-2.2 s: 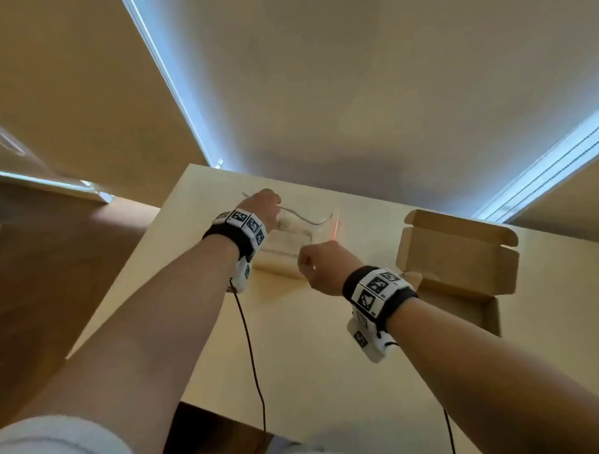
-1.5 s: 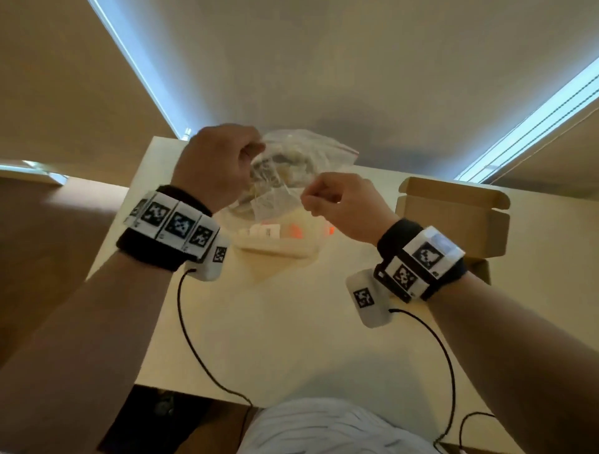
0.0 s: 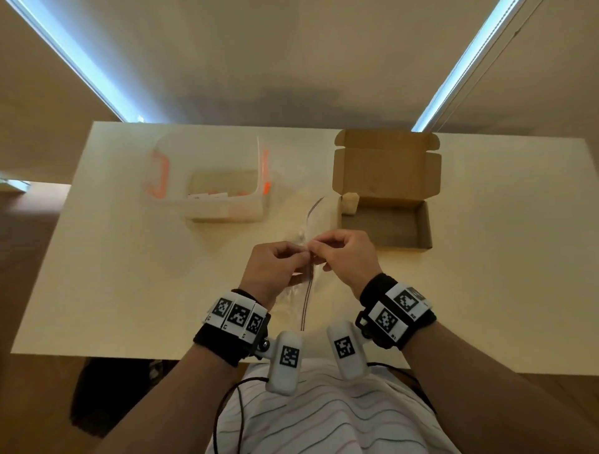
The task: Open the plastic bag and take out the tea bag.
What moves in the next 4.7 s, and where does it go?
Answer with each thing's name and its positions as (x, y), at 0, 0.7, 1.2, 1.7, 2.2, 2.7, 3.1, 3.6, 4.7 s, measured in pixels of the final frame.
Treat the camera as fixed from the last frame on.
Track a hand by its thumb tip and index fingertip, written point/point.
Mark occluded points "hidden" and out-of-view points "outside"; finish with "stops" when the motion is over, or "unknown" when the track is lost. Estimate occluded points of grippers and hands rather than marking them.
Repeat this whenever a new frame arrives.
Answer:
clear zip plastic bag: (303, 262) (306, 263) (306, 269) (306, 269) (300, 267) (297, 268) (293, 265) (284, 288) (298, 267)
left hand: (307, 257)/(309, 257) (308, 256)/(308, 259) (317, 256)/(313, 259) (284, 246)/(283, 251) (234, 232)/(249, 223) (253, 238)/(289, 214) (254, 273)/(259, 282) (254, 269)/(239, 273) (270, 274)/(277, 240)
right hand: (310, 242)/(310, 242) (315, 248)/(312, 250) (317, 254)/(314, 248) (340, 259)/(335, 256) (364, 253)/(368, 252) (300, 248)/(294, 240) (331, 241)/(319, 223) (318, 277)/(315, 270) (319, 274)/(314, 248)

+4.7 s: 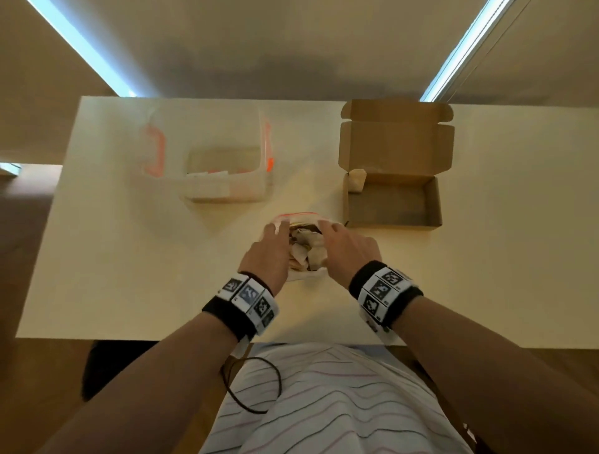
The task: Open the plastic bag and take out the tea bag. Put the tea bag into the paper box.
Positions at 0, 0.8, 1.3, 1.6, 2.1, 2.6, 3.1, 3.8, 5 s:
bunch of tea bags: hidden (309, 238) (287, 213) (291, 192) (265, 183) (305, 209) (296, 214) (319, 199) (320, 207)
tea bag with yellow tag: hidden hidden hidden hidden hidden (326, 200) (347, 190) (354, 193) (349, 181)
left hand: (276, 255)/(283, 219) (309, 249)/(304, 237) (298, 231)/(300, 207) (301, 204)/(319, 186) (271, 179)/(285, 163) (312, 203)/(321, 184) (298, 210)/(307, 193) (354, 197)/(349, 198) (342, 190)/(345, 187)
right hand: (326, 254)/(321, 227) (340, 253)/(335, 232) (336, 255)/(335, 226) (333, 239)/(331, 215) (331, 221)/(327, 216) (344, 207)/(347, 195) (352, 174)/(356, 177) (346, 178)/(346, 173) (351, 217)/(354, 210)

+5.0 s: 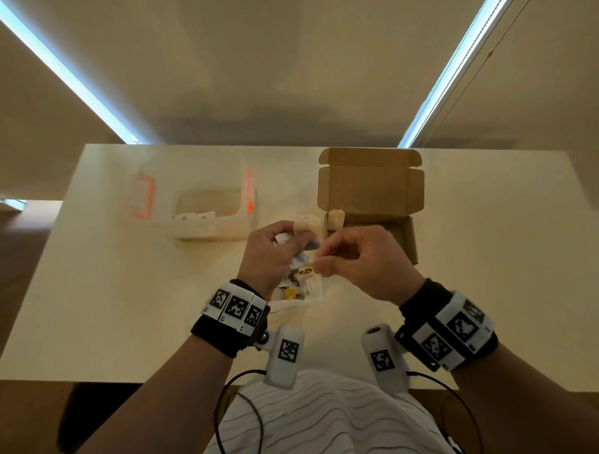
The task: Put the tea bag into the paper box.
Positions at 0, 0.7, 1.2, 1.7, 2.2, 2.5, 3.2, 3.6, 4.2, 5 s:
bunch of tea bags: (288, 251) (305, 262) (286, 266) (270, 269) (271, 270) (271, 276) (270, 277) (291, 267) (268, 259) (269, 267)
tea bag with yellow tag: (308, 230) (325, 239) (348, 224) (335, 222) (336, 225) (336, 225) (334, 219) stops
tea bag with yellow tag: hidden hidden hidden hidden hidden hidden hidden hidden (326, 246) (342, 230)
left hand: (310, 235)/(312, 232) (317, 244)/(325, 243) (304, 248)/(299, 246) (281, 250)/(282, 248) (282, 253)/(283, 251) (279, 261)/(282, 258) (271, 247)/(283, 259) (284, 229)/(310, 256) (287, 237)/(290, 239) (283, 251)/(286, 257)
right hand: (313, 262)/(318, 255) (322, 241)/(332, 228) (349, 226)/(346, 221) (332, 228)/(336, 222) (339, 235)/(345, 227) (333, 234)/(342, 235) (342, 232)/(353, 223) (292, 266)/(291, 254) (327, 257)/(326, 240) (345, 231)/(346, 228)

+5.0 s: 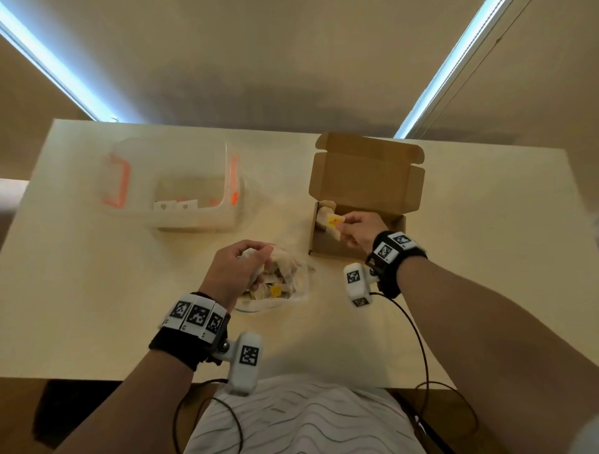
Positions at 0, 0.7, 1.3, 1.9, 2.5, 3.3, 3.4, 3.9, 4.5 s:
bunch of tea bags: (253, 264) (252, 268) (254, 259) (244, 269) (241, 248) (278, 249) (280, 253) (274, 266) hidden
tea bag with yellow tag: hidden hidden (255, 247) (294, 235) (327, 242) (319, 251) (317, 256) (304, 227) (300, 219)
left hand: (268, 247)/(271, 254) (264, 249)/(268, 257) (227, 207)/(262, 233) (250, 233)/(252, 251) (266, 242)/(270, 237) (309, 253)/(309, 249) (307, 257)/(312, 253) (292, 230)/(301, 231) (292, 217)/(300, 218)
right hand: (335, 226)/(336, 222) (333, 220)/(344, 212) (258, 272)/(267, 251) (301, 231)/(303, 225) (323, 243)/(305, 221) (327, 243)/(304, 230) (337, 237)/(309, 227) (308, 249)/(307, 241) (282, 242)/(282, 215)

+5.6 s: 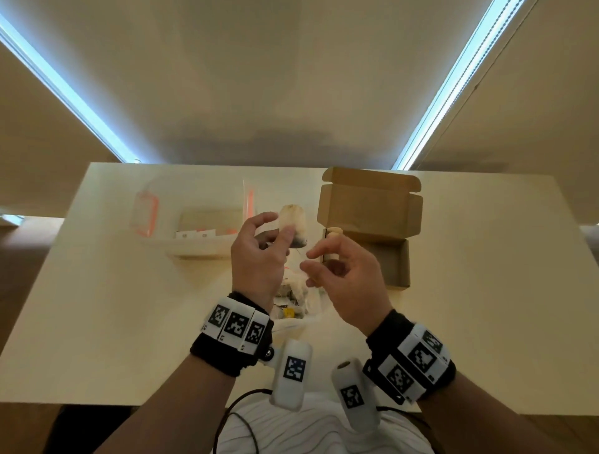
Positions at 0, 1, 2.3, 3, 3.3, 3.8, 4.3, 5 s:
bunch of tea bags: (266, 243) (279, 274) (269, 287) (293, 285) (270, 281) (293, 268) hidden hidden
tea bag with yellow tag: (293, 227) (346, 249) (331, 249) stops
tea bag with string and dark tag: hidden hidden (268, 288) (297, 283) (323, 279) (331, 261) (347, 247) (331, 263)
left hand: (291, 223)/(280, 214) (297, 263)/(301, 260) (269, 261)/(285, 270) (301, 257)/(307, 263) (278, 259)/(285, 262) (325, 269)/(319, 266) (286, 269)/(288, 272) (276, 277)/(278, 281)
right hand: (303, 263)/(310, 253) (348, 245)/(349, 240) (345, 257)/(348, 251) (303, 278)/(305, 275) (329, 280)/(328, 275) (320, 275)/(321, 251) (350, 250)/(350, 246) (347, 263)/(352, 259)

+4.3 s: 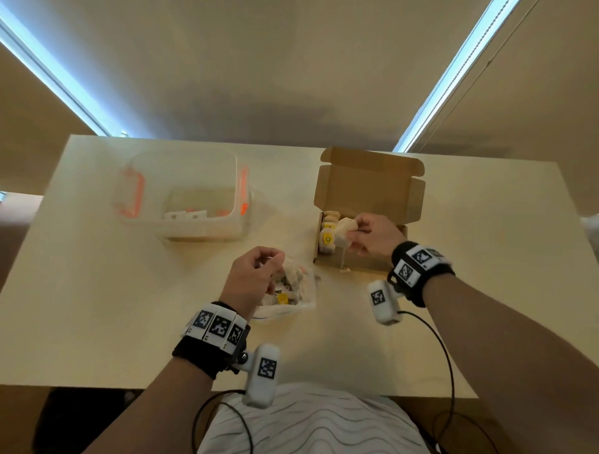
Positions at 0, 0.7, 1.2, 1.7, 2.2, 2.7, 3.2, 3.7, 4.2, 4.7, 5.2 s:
tea bag with string and dark tag: (344, 232) (328, 248) (326, 248) (329, 249) (309, 224) (334, 249) (329, 248) (327, 248) (327, 241) (327, 241) hidden
dark tea bag: hidden hidden hidden hidden hidden hidden hidden hidden (282, 266) (297, 262) (328, 248)
left hand: (281, 254)/(283, 258) (270, 262)/(272, 267) (274, 260)/(277, 264) (332, 247)/(324, 232) (315, 213)/(319, 219) (340, 258)/(339, 260) (287, 254)/(289, 250) (277, 260)/(280, 257) (275, 263)/(291, 253) (288, 262)/(298, 249) (289, 268)/(288, 268)
right hand: (348, 235)/(348, 231) (344, 248)/(349, 245) (331, 245)/(334, 243) (337, 253)/(338, 249) (332, 277)/(318, 277) (330, 245)/(335, 241) (326, 250)/(328, 243) (325, 244)/(336, 238) (290, 270)/(293, 257) (297, 272)/(302, 270) (330, 243)/(327, 242)

